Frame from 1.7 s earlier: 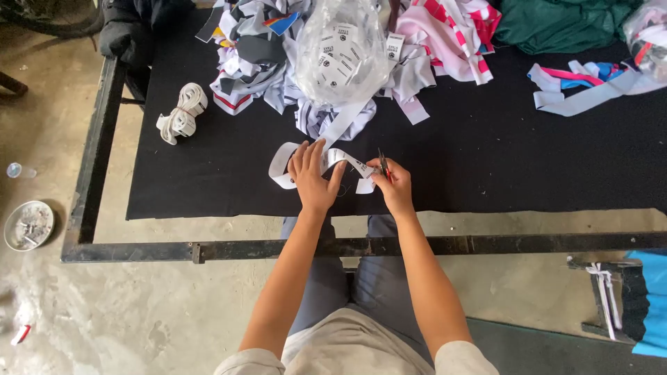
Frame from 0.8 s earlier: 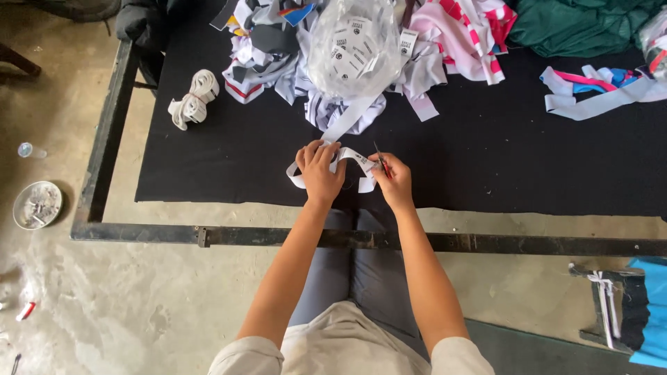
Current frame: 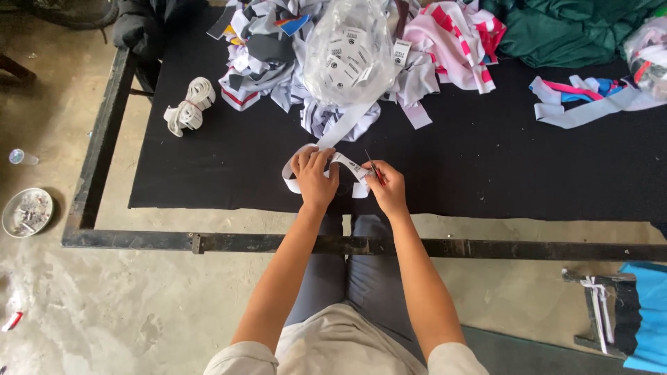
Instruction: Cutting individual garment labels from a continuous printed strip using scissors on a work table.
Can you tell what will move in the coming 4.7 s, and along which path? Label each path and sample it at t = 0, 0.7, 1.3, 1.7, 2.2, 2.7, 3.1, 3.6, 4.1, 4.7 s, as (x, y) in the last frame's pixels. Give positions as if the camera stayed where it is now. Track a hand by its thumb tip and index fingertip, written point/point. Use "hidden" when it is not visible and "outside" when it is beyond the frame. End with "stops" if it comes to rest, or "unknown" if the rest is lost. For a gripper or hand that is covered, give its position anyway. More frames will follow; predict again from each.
white printed label strip: (340, 158) (339, 159) (331, 165) (351, 157) (332, 151) (341, 159) (340, 156) (346, 161) (356, 172) (352, 168)
red and green thread snips: (375, 170) (374, 170) (406, 162) (392, 161) (376, 176) (393, 166) (382, 177) (371, 178) (392, 167) (382, 169)
left hand: (334, 162)/(333, 151) (331, 165)/(333, 148) (289, 149)/(270, 136) (341, 182)/(341, 135) (367, 182)/(365, 168) (332, 155)/(335, 156) (339, 158)/(340, 158) (347, 164)/(348, 153) (355, 170)/(357, 155) (360, 172)/(353, 147)
right hand: (367, 178)/(364, 169) (366, 179)/(363, 168) (395, 172)/(393, 159) (389, 172)/(384, 162) (374, 179)/(368, 169) (384, 171)/(382, 162) (365, 177)/(363, 160) (356, 183)/(353, 161) (373, 175)/(372, 160) (367, 179)/(365, 164)

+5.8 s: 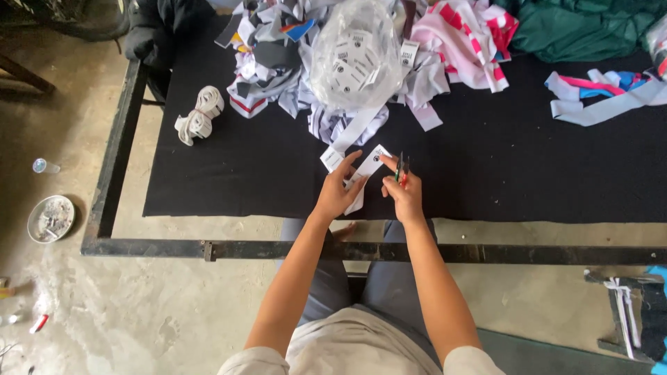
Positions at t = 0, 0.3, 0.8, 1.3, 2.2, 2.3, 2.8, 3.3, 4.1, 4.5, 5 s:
red and green thread snips: (401, 171) (405, 169) (407, 167) (392, 175) (379, 178) (378, 182) (378, 180) (375, 183) (380, 184) (380, 180) (386, 166)
left hand: (364, 179)/(360, 151) (365, 182)/(359, 151) (369, 189)/(376, 177) (360, 181)/(358, 157) (353, 172)/(346, 149) (347, 169)/(339, 149) (348, 169)/(331, 144) (354, 173)/(353, 161) (342, 164)/(332, 145) (355, 174)/(339, 144) (349, 171)/(346, 154)
right hand: (385, 179)/(384, 160) (387, 177)/(388, 158) (389, 173)/(393, 152) (374, 181)/(372, 164) (368, 186)/(361, 180) (364, 188)/(358, 184) (364, 186)/(359, 181) (364, 189)/(359, 183) (365, 188)/(360, 183) (367, 186)/(361, 174) (384, 175)/(385, 165)

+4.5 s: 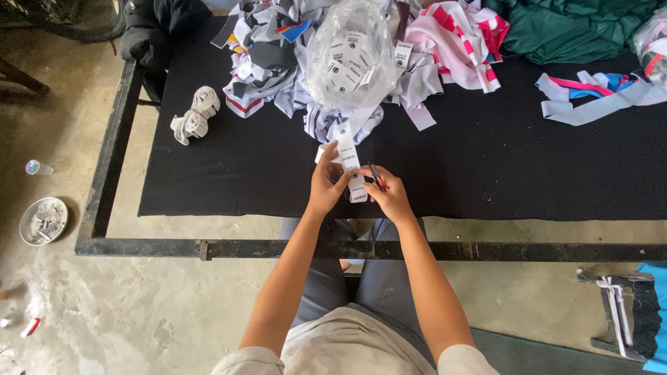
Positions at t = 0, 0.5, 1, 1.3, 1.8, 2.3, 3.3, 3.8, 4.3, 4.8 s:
red and green thread snips: (375, 178) (381, 165) (377, 159) (379, 171) (371, 174) (369, 176) (368, 175) (368, 175) (368, 175) hidden
left hand: (351, 173)/(335, 143) (345, 170)/(342, 153) (351, 173)/(346, 156) (357, 177)/(356, 158) (362, 180)/(362, 160) (364, 181)/(364, 160) stops
right hand: (363, 184)/(357, 173) (380, 174)/(380, 163) (379, 155)/(376, 158) (378, 164)/(379, 174) (371, 166)/(374, 178) (369, 168)/(375, 179) stops

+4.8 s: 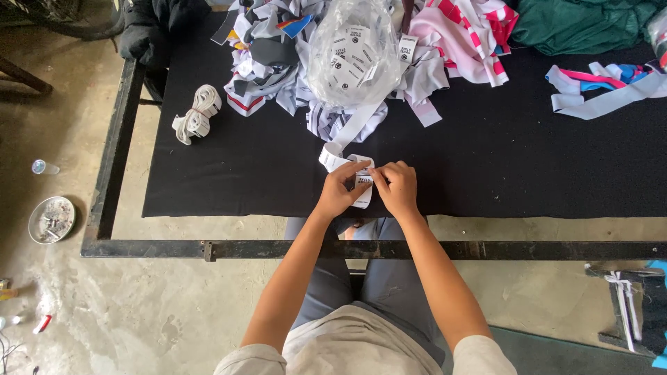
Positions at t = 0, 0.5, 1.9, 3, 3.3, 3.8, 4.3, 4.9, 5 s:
white printed label strip: (356, 171) (357, 171) (340, 162) (350, 180) (349, 179) (350, 179) (346, 167) (354, 177) (354, 179)
red and green thread snips: hidden hidden (421, 165) (421, 165) (421, 165) (421, 165) (421, 165) (421, 165) (407, 159)
single white garment label: hidden hidden (365, 161) (363, 161) (362, 161) (365, 159) (374, 152) (337, 171) (341, 173)
left hand: (369, 185)/(370, 162) (370, 184)/(370, 162) (373, 186)/(373, 159) (356, 174)/(350, 150) (356, 174)/(350, 150) (354, 170)/(349, 149) (344, 162)/(340, 144) (345, 162)/(347, 152) (349, 165)/(349, 154)
right hand: (370, 168)/(374, 178) (368, 169)/(374, 177) (371, 166)/(375, 171) (376, 174)/(380, 178) (374, 175)/(378, 165) (381, 168)/(381, 164) (391, 163)/(390, 160) (391, 161)/(386, 164) (406, 158)/(412, 148)

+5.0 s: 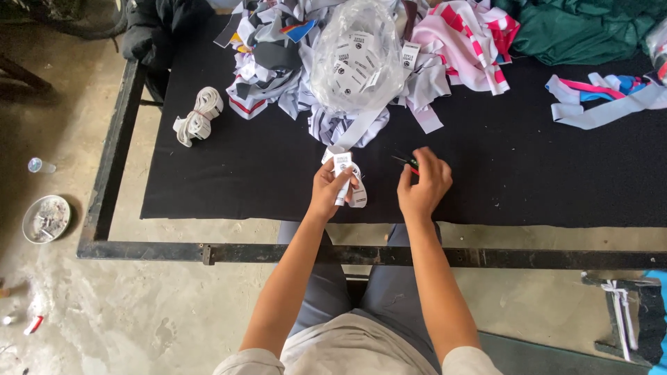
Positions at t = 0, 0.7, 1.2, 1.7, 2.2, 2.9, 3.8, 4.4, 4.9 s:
white printed label strip: (355, 183) (359, 187) (337, 158) stops
red and green thread snips: (411, 165) (397, 158) (373, 168) (375, 180) (373, 176) (378, 182) stops
single white garment label: (342, 177) (345, 179) (350, 187) stops
left hand: (350, 169)/(350, 158) (349, 166)/(355, 161) (357, 174)/(360, 176) (362, 173)/(365, 175) (364, 175)/(367, 177) (363, 178)/(368, 176) stops
right hand: (407, 164)/(414, 154) (398, 163)/(398, 156) (375, 173)/(370, 167) (364, 186)/(370, 172) (374, 180)/(369, 172) (369, 185)/(369, 174) (365, 187)/(366, 176) stops

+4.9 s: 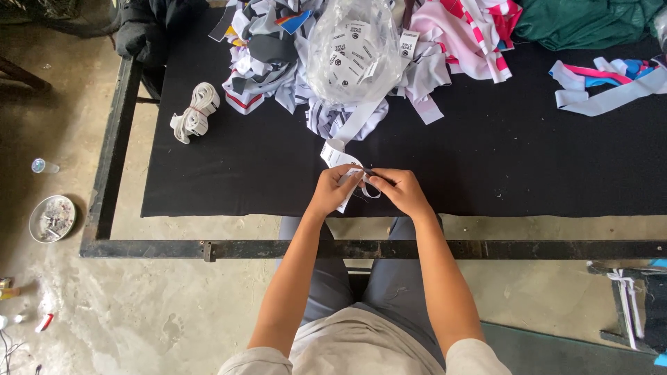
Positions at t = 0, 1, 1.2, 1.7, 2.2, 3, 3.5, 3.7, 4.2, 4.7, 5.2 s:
white printed label strip: (337, 155) (336, 155) (338, 153) (332, 151) (338, 154) (336, 150) (343, 156) (343, 156) (348, 157) (362, 162) (361, 156)
red and green thread snips: (377, 175) (411, 157) (418, 153) (424, 162) stops
single white garment label: (349, 185) (350, 185) (351, 185) (358, 171) (364, 82) hidden hidden hidden hidden hidden hidden
left hand: (361, 175)/(367, 173) (361, 175)/(367, 174) (360, 172)/(366, 172) (359, 165)/(368, 155) (371, 183)/(373, 166) (360, 173)/(362, 167) (358, 172)/(361, 167) (363, 175)/(366, 170) (369, 178)/(363, 152) (352, 170)/(355, 164) (343, 164)/(346, 160)
right hand: (367, 178)/(364, 172) (380, 165)/(380, 157) (406, 151)/(425, 138) (356, 174)/(357, 172) (369, 73)/(366, 76) (364, 123)/(364, 120) (366, 178)/(369, 159) (367, 180)/(369, 161) (377, 167)/(379, 164) (390, 159)/(391, 173) (380, 166)/(391, 184)

